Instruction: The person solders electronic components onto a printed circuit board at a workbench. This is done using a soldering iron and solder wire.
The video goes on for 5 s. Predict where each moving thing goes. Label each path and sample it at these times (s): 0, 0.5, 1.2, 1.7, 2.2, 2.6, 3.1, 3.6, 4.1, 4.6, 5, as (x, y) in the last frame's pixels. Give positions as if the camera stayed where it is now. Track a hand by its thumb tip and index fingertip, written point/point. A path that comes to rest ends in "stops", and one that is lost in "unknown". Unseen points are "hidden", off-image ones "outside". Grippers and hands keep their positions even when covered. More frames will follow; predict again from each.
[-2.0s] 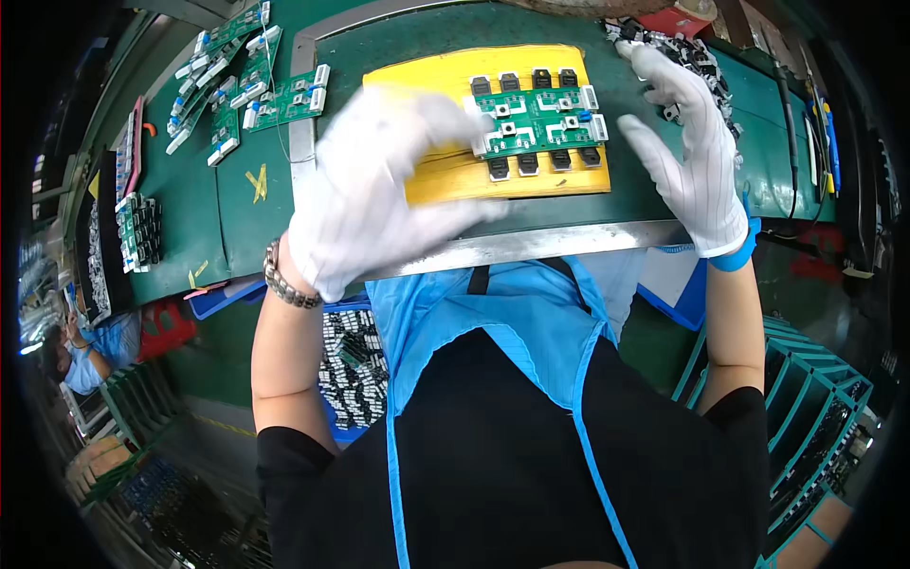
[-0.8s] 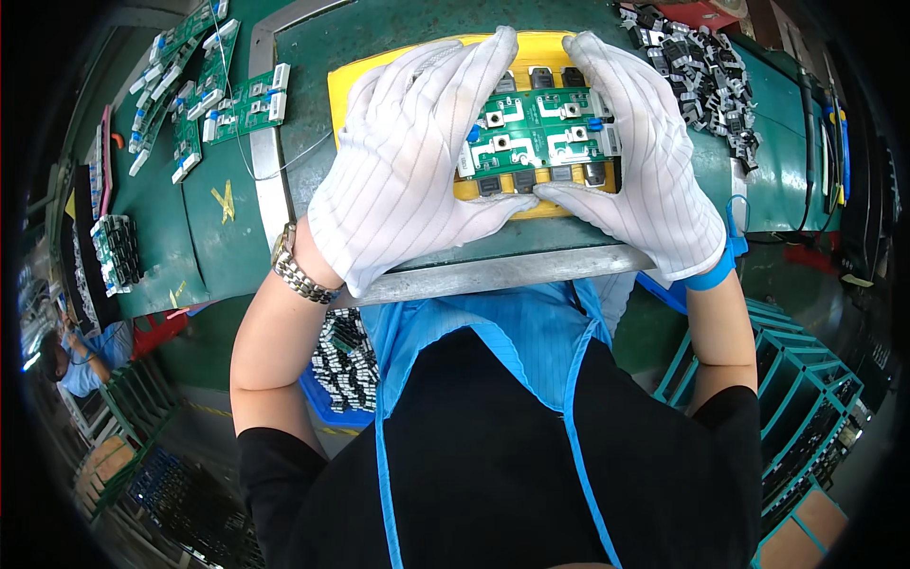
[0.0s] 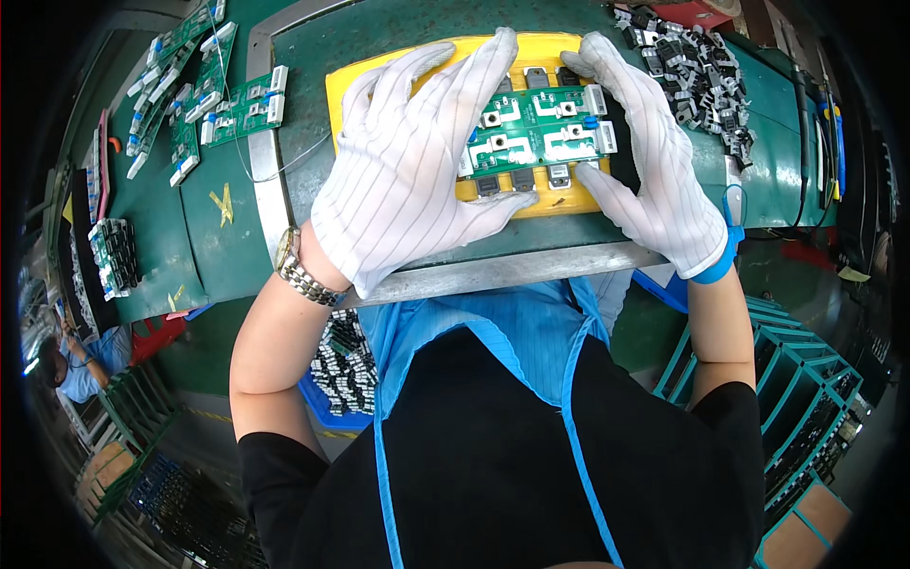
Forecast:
soldering iron with black handle: (799, 94) (799, 94) (799, 94) (828, 112) (771, 116) (801, 129) (641, 223) (731, 206) (695, 250) (673, 246) (661, 248)
thin silver solder wire: (260, 179) (260, 179) (260, 179) (279, 148) (386, 188) (473, 242) (322, 172) (431, 213) (487, 182) (495, 183) (498, 183)
left hand: (504, 187)/(513, 49) (504, 200)/(502, 41) (229, 174)/(232, 125) (258, 166)/(257, 148) (335, 190)/(351, 153) (416, 245)/(433, 225) (516, 273)/(534, 264) (398, 241)/(390, 228) (449, 216)/(446, 202) (459, 219)/(453, 205) (462, 216)/(457, 202)
right hand: (596, 156)/(590, 42) (580, 162)/(588, 43) (816, 160)/(786, 112) (833, 135)/(827, 141) (757, 90)/(767, 61) (821, 175)/(821, 125) (578, 291)/(588, 277) (743, 282)/(737, 201) (691, 258)/(706, 225) (670, 259)/(698, 236) (656, 262)/(674, 231)

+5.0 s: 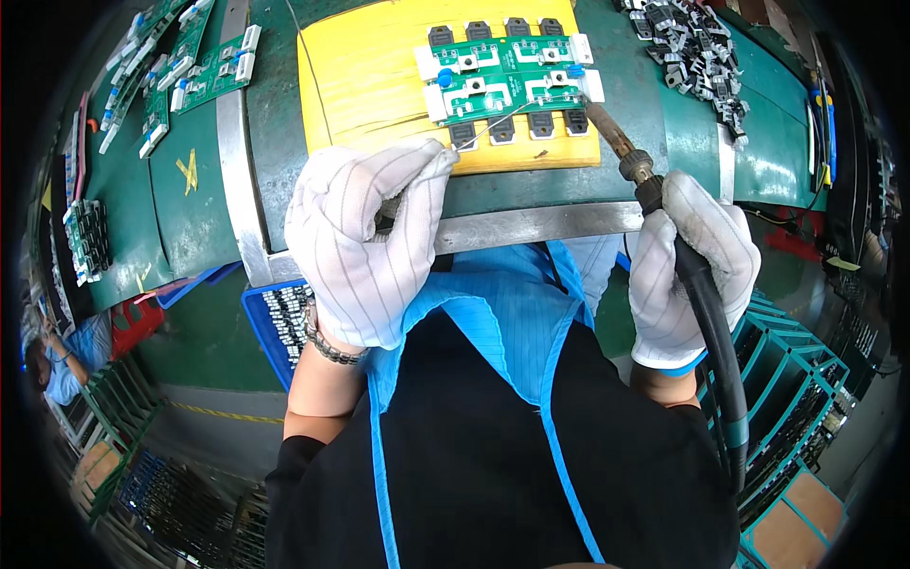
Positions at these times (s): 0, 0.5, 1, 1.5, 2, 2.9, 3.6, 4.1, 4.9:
soldering iron with black handle: (658, 202) (685, 210) (649, 201) (667, 205) (686, 208) (685, 202) (675, 192) (696, 198) (666, 185)
thin silver solder wire: (476, 135) (476, 134) (485, 135) (470, 138) (462, 133) (465, 138) (480, 139) (444, 128) (470, 172)
left hand: (437, 172)/(430, 153) (438, 171)/(433, 151) (444, 171)/(439, 152) (426, 167)/(427, 149) (423, 163)/(419, 144) (425, 167)/(425, 145) (439, 169)/(442, 143) (413, 162)/(409, 134) (433, 190)/(443, 173)
right hand: (651, 221)/(670, 185) (676, 226)/(701, 193) (644, 220)/(668, 184) (670, 222)/(698, 189) (688, 234)/(712, 195) (695, 218)/(694, 186) (681, 202)/(700, 176) (714, 208)/(718, 172) (681, 193)/(690, 168)

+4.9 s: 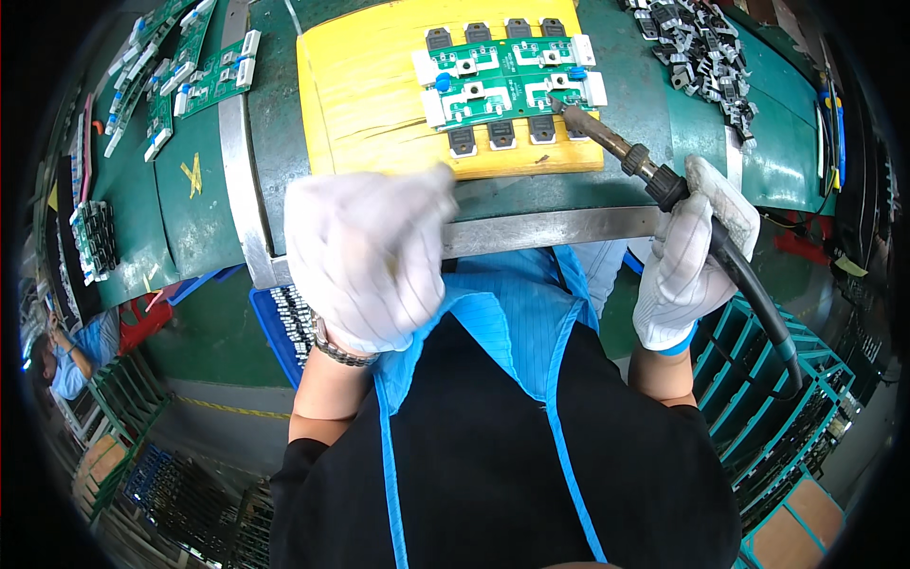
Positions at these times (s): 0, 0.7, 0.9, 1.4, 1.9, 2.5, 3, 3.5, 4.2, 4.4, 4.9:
soldering iron with black handle: (670, 191) (678, 191) (706, 199) (700, 201) (665, 190) (678, 191) (660, 184) (660, 185) (646, 184) (648, 183) (666, 184)
thin silver solder wire: (469, 178) (405, 112) (404, 112) (458, 164) (463, 147) (462, 144) (470, 144) (443, 139) (449, 146) (458, 146) (291, 123)
left hand: (433, 195)/(441, 179) (496, 210)/(519, 174) (497, 210)/(519, 177) (428, 190)/(431, 170) (417, 177)/(423, 153) (423, 168)/(429, 150) (430, 171)/(436, 151) (419, 166)/(420, 147) (405, 176)/(420, 149) (416, 178)/(429, 149) (412, 180)/(411, 152)
right hand: (686, 198)/(696, 173) (689, 195)/(701, 171) (721, 203)/(724, 179) (715, 209)/(717, 186) (672, 194)/(684, 170) (689, 199)/(699, 171) (669, 188)/(681, 164) (674, 190)/(682, 164) (653, 187)/(664, 162) (653, 188)/(664, 164) (680, 188)/(686, 158)

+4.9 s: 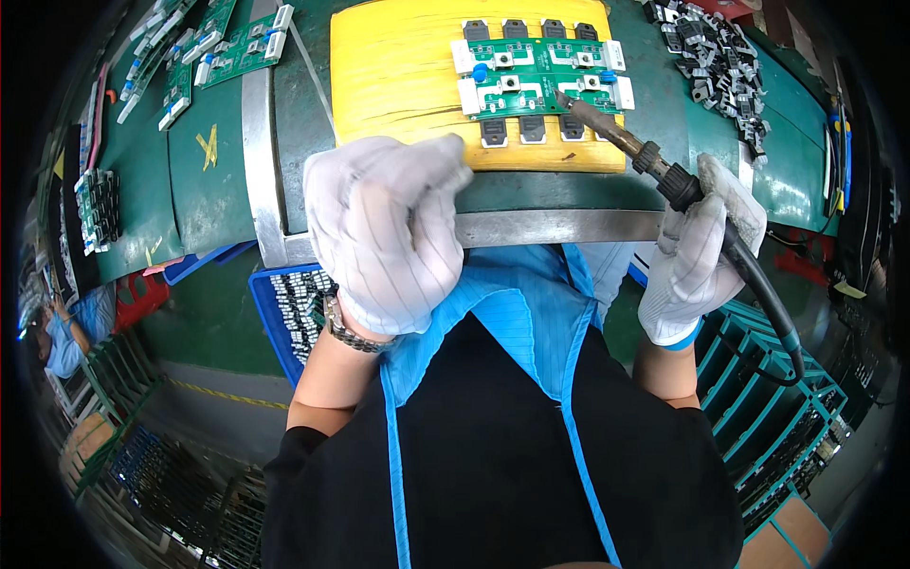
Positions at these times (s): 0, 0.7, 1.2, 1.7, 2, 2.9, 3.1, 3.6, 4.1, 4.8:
soldering iron with black handle: (682, 191) (661, 186) (660, 185) (674, 190) (654, 183) (642, 181) (642, 182) (639, 180) (640, 179) (637, 188)
thin silver solder wire: (321, 97) (400, 108) (484, 127) (487, 122) (487, 125) (472, 126) (474, 127) (477, 131) (517, 152) (476, 131)
left hand: (437, 167)/(443, 137) (492, 194)/(518, 182) (437, 160)/(454, 119) (437, 149)/(451, 124) (443, 151)/(462, 123) (429, 163)/(447, 125) (435, 164)/(451, 125) (430, 157)/(452, 130) (468, 166)/(481, 150) (429, 157)/(450, 130)
right hand: (696, 195)/(703, 168) (670, 190)/(679, 166) (669, 191)/(677, 163) (688, 201)/(687, 171) (657, 187)/(672, 162) (647, 190)/(655, 157) (650, 189)/(662, 158) (645, 187)/(653, 158) (657, 185)/(662, 152) (642, 200)/(652, 167)

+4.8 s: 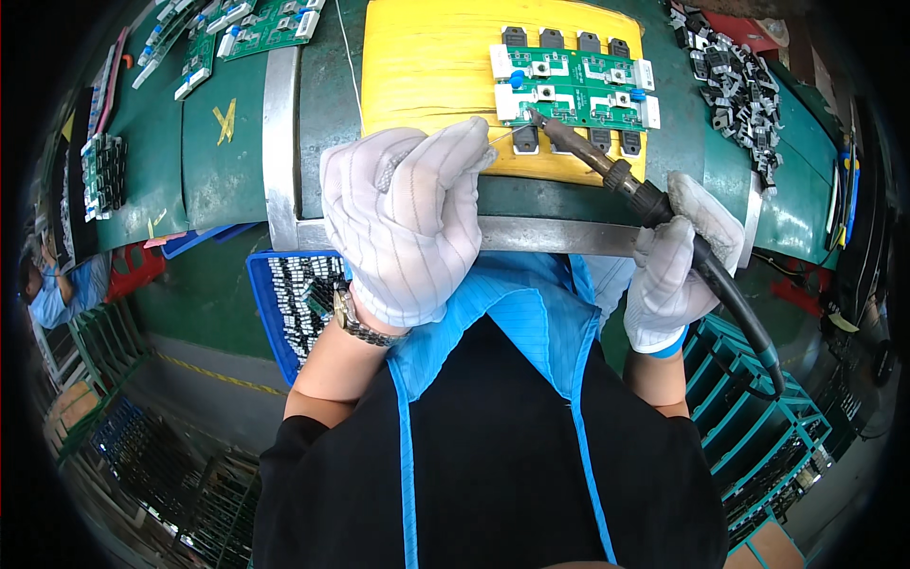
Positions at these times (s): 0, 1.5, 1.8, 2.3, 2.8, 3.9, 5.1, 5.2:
soldering iron with black handle: (653, 206) (640, 199) (642, 199) (658, 204) (805, 240) (848, 152) (834, 130) (834, 130)
thin silver solder wire: (503, 134) (498, 134) (508, 127) (490, 137) (502, 143) outside stops
left hand: (455, 154)/(482, 130) (469, 167)/(498, 161) (484, 166)/(513, 143) (464, 165)/(481, 168) (447, 168)/(449, 179) (392, 172)/(420, 162) (500, 136)/(508, 14) (494, 133)/(520, 27)
right hand: (657, 218)/(669, 187) (636, 217)/(663, 183) (647, 218)/(663, 180) (654, 218)/(670, 189) (834, 265)/(825, 222) (862, 166)/(850, 151) (662, 137)/(685, 65) (658, 137)/(664, 65)

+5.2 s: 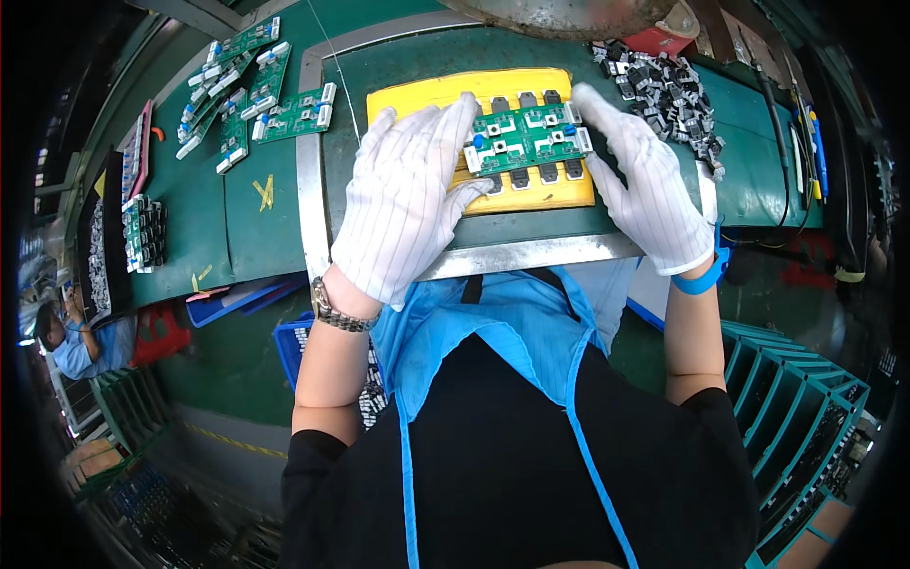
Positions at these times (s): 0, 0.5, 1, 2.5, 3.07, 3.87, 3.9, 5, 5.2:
yellow rectangular work pad: (479, 142) (479, 142) (479, 142) (479, 142) (479, 142) (476, 145) (476, 145) (488, 130) (460, 124)
green circuit board with black transistors: (526, 138) (523, 135) (523, 137) (523, 137) (523, 137) (523, 137) (523, 137) (525, 146) (459, 147)
left hand: (472, 185)/(471, 101) (494, 195)/(451, 102) (457, 193)/(408, 104) (452, 212)/(408, 142) (449, 218)/(399, 143) (414, 211)/(366, 157) (416, 211)/(366, 157) (494, 251)/(448, 172) (421, 179)/(373, 124)
right hand: (600, 157)/(586, 98) (601, 155)/(583, 96) (615, 159)/(605, 97) (620, 161)/(620, 98) (624, 164)/(624, 101) (610, 164)/(612, 112) (611, 164)/(612, 113) (622, 136)/(621, 95) (585, 185)/(584, 139)

